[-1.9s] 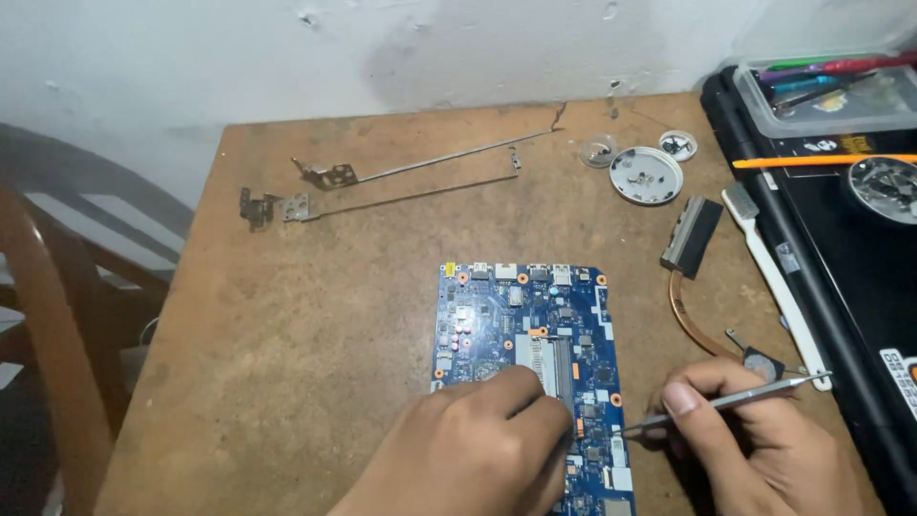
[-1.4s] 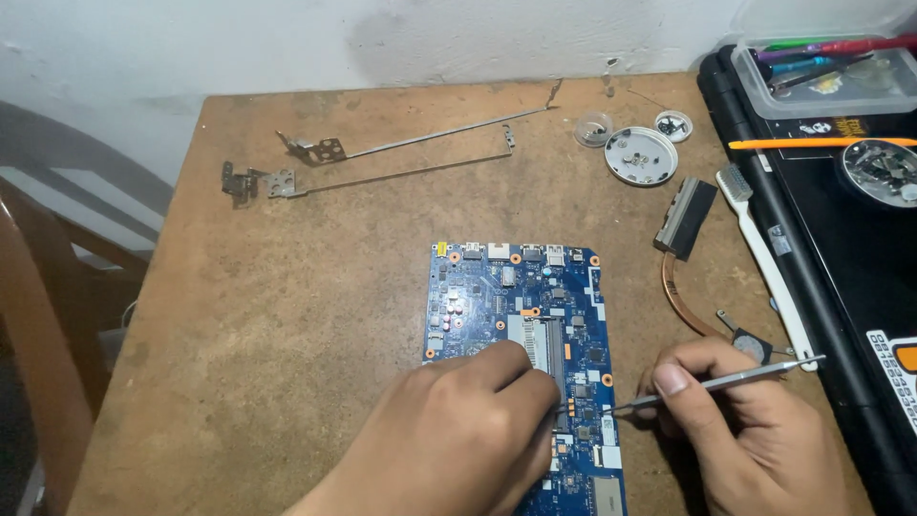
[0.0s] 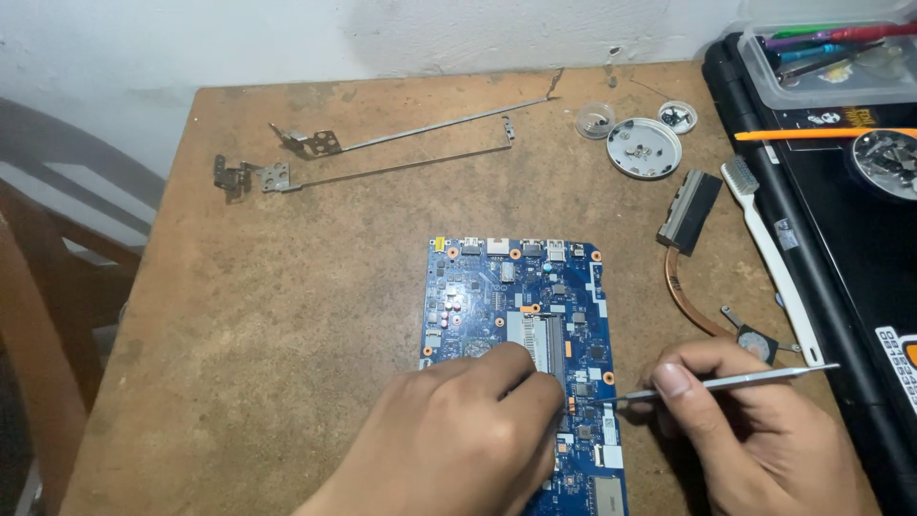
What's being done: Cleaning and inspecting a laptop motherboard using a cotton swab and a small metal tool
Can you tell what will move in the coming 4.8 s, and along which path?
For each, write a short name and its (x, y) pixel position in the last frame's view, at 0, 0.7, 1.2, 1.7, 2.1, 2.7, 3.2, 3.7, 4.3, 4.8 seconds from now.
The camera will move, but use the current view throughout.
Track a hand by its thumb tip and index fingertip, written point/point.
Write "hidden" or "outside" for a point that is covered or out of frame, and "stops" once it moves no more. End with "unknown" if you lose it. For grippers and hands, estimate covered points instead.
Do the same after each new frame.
blue laptop motherboard: (521, 365) (521, 365) (521, 365) (521, 365) (521, 365) (521, 365) (521, 365) (521, 351) (514, 331) (518, 306)
silver metal pry tool: (719, 383) (711, 381) (705, 378) (775, 388) (768, 464) outside outside outside outside outside
dark tweezers: hidden hidden hidden (556, 417) (510, 463) outside outside outside outside outside
left hand: (547, 415)/(526, 412) (542, 415)/(526, 412) (547, 422)/(525, 411) (552, 421)/(537, 408) (504, 461)/(522, 425) outside outside outside/(490, 414) outside/(468, 357) outside/(419, 376)
right hand: (668, 370)/(648, 385) (666, 369)/(647, 387) (663, 365)/(644, 384) (713, 350)/(688, 389) (710, 398)/(686, 390) (692, 488)/(625, 442) outside outside outside (615, 424)/(589, 399)

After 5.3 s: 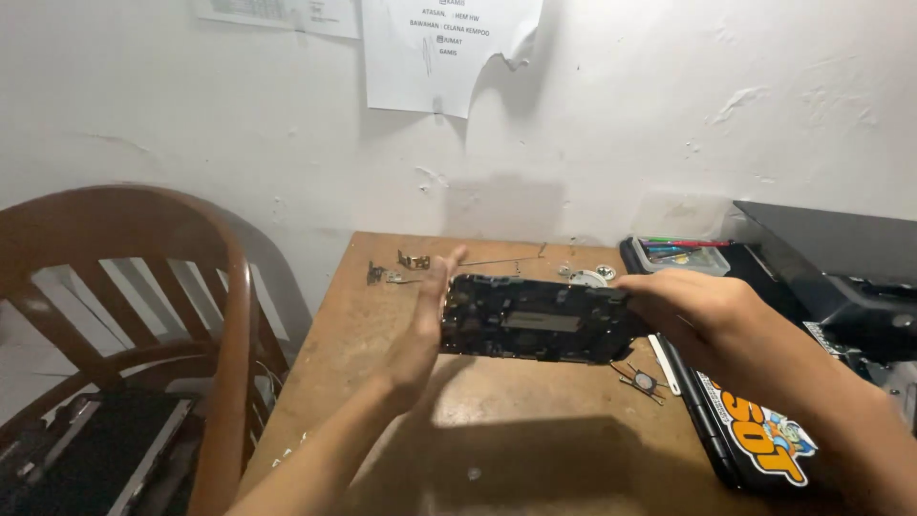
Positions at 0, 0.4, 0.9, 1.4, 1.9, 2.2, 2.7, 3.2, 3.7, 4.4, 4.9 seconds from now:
blue laptop motherboard: (537, 320) (545, 298) (521, 297) (535, 318) (543, 316) (599, 345) (557, 352) (573, 368) (528, 329) (424, 279) (331, 251)
left hand: (433, 268)/(458, 250) (423, 264)/(481, 257) (430, 292)/(464, 255) (422, 310)/(450, 247) (441, 302)/(463, 267) (494, 319)/(498, 332) (466, 318)/(478, 368) (445, 323)/(475, 355) (463, 349)/(467, 315) (395, 311)/(386, 270) (304, 299)/(286, 272)
right hand: (650, 313)/(624, 287) (652, 294)/(612, 273) (623, 353)/(596, 321) (641, 376)/(618, 291) (653, 355)/(613, 316) (709, 270)/(685, 305) (644, 350)/(629, 317) (650, 345)/(646, 309) (609, 372)/(605, 334) (693, 361)/(694, 346) (531, 456)/(544, 452)

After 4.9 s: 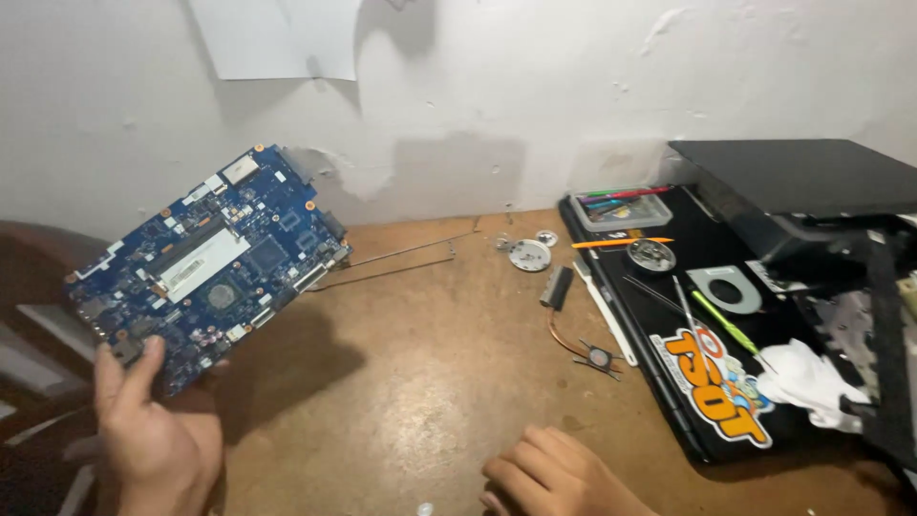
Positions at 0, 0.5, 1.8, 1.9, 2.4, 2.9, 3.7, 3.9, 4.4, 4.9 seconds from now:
blue laptop motherboard: (212, 267) (257, 287) (390, 373) (390, 375) (395, 373) (395, 373) (405, 367) (410, 371) (419, 399) (423, 403)
white toothbrush: (606, 312) (606, 312) (606, 312) (606, 312) (606, 312) (606, 312) (576, 306) (565, 319) (307, 466) (302, 431)
left hand: (166, 346)/(135, 315) (187, 345)/(170, 314) (319, 382)/(323, 355) (321, 382)/(325, 354) (328, 378)/(332, 348) (324, 377)/(335, 352) (335, 380)/(346, 345) (342, 392)/(354, 349) (348, 436)/(362, 340) (363, 424)/(364, 339)
right hand: (481, 482)/(496, 472) (500, 451)/(511, 451) (535, 412)/(536, 394) (583, 405)/(571, 378) (780, 419)/(749, 378) (605, 300)/(606, 301) (624, 299)/(631, 287) (612, 297)/(625, 288) (470, 364)/(461, 344) (428, 367)/(416, 350)

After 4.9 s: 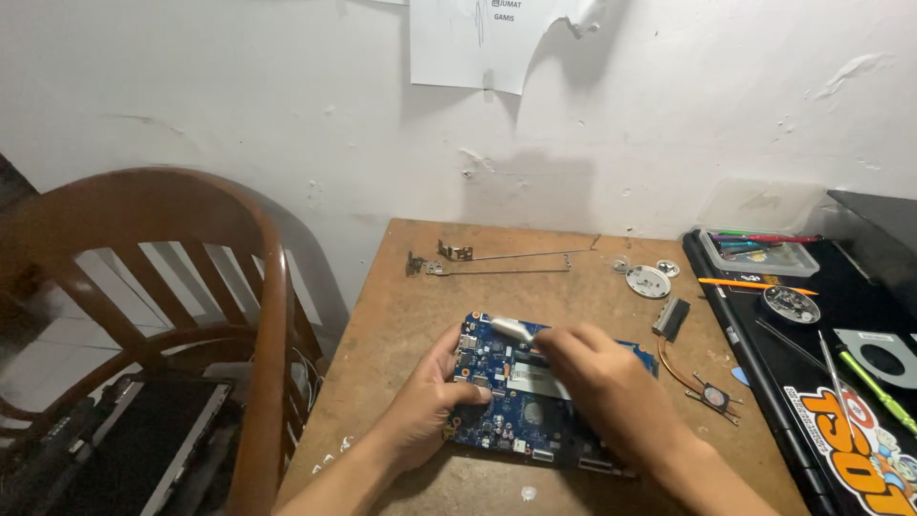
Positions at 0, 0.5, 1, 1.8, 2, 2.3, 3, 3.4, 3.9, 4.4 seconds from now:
blue laptop motherboard: (545, 391) (549, 389) (549, 389) (551, 388) (553, 388) (552, 387) (522, 322) (542, 315) (544, 328) (544, 330)
white toothbrush: (555, 350) (541, 364) (627, 365) (626, 363) (665, 376) (669, 370) (640, 337) (658, 326) (635, 347) (616, 352)
left hand: (491, 395)/(495, 323) (496, 395)/(500, 326) (498, 394)/(494, 320) (498, 394)/(497, 321) (498, 394)/(499, 326) (497, 392)/(498, 323) (469, 342)/(455, 268) (489, 330)/(463, 259) (495, 340)/(496, 279) (492, 343)/(494, 280)
right hand: (552, 360)/(544, 342) (536, 368)/(536, 361) (617, 371)/(621, 368) (615, 364)/(619, 363) (659, 379)/(660, 376) (663, 373)/(661, 370) (632, 340)/(634, 341) (649, 331)/(647, 333) (630, 357)/(626, 356) (613, 360)/(609, 355)

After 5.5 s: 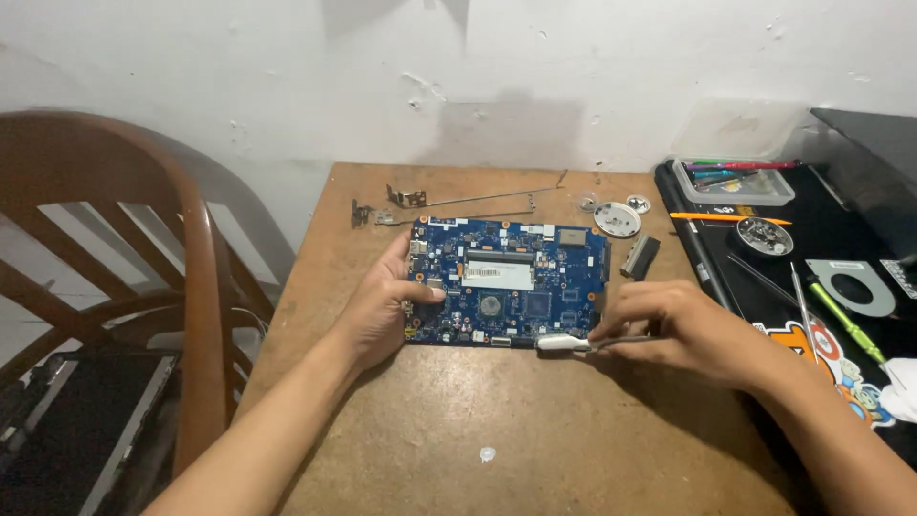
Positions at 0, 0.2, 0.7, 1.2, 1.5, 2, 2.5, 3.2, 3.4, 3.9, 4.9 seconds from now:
white toothbrush: (612, 343) (617, 298) (616, 341) (596, 345) (613, 283) (607, 337) (636, 348) (636, 309) (636, 358) (613, 367) (507, 336)
right hand: (606, 353)/(593, 344) (617, 314)/(601, 296) (612, 347)/(597, 337) (592, 356)/(577, 345) (606, 303)/(598, 284) (604, 346)/(590, 334) (632, 353)/(618, 347) (634, 324)/(619, 318) (631, 363)/(620, 360) (608, 368)/(594, 364) (507, 350)/(491, 339)

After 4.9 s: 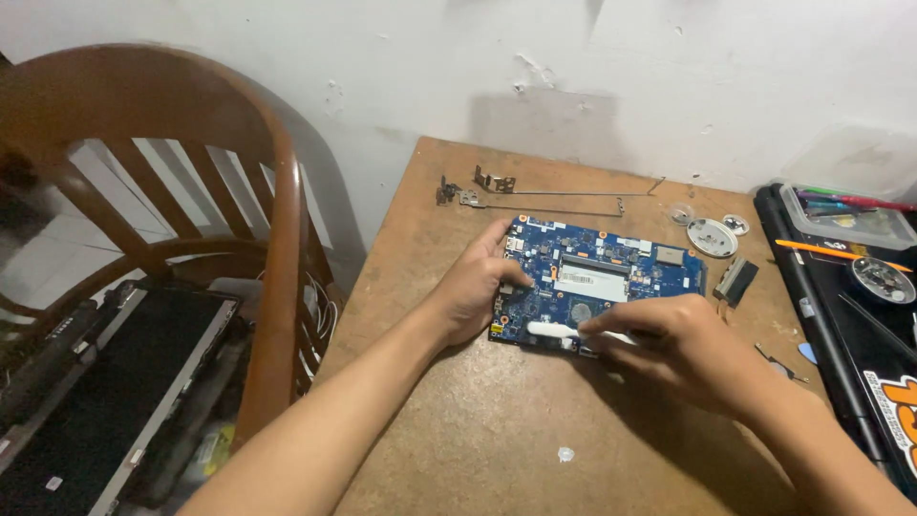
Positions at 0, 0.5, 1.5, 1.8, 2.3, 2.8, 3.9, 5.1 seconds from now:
white toothbrush: (602, 337) (652, 310) (612, 311) (603, 289) (590, 290) (563, 328) (577, 322) (622, 252)
left hand: (531, 282)/(522, 220) (533, 256)/(519, 216) (547, 255)/(548, 224) (520, 221)/(541, 226) (512, 223)/(538, 227) (512, 229)/(523, 218) (512, 227)/(540, 223) (526, 242)/(526, 220)
right hand: (601, 351)/(583, 336) (660, 305)/(633, 316) (617, 312)/(596, 314) (607, 306)/(589, 278) (597, 315)/(572, 288) (571, 351)/(539, 329) (586, 329)/(554, 313) (624, 264)/(601, 247)

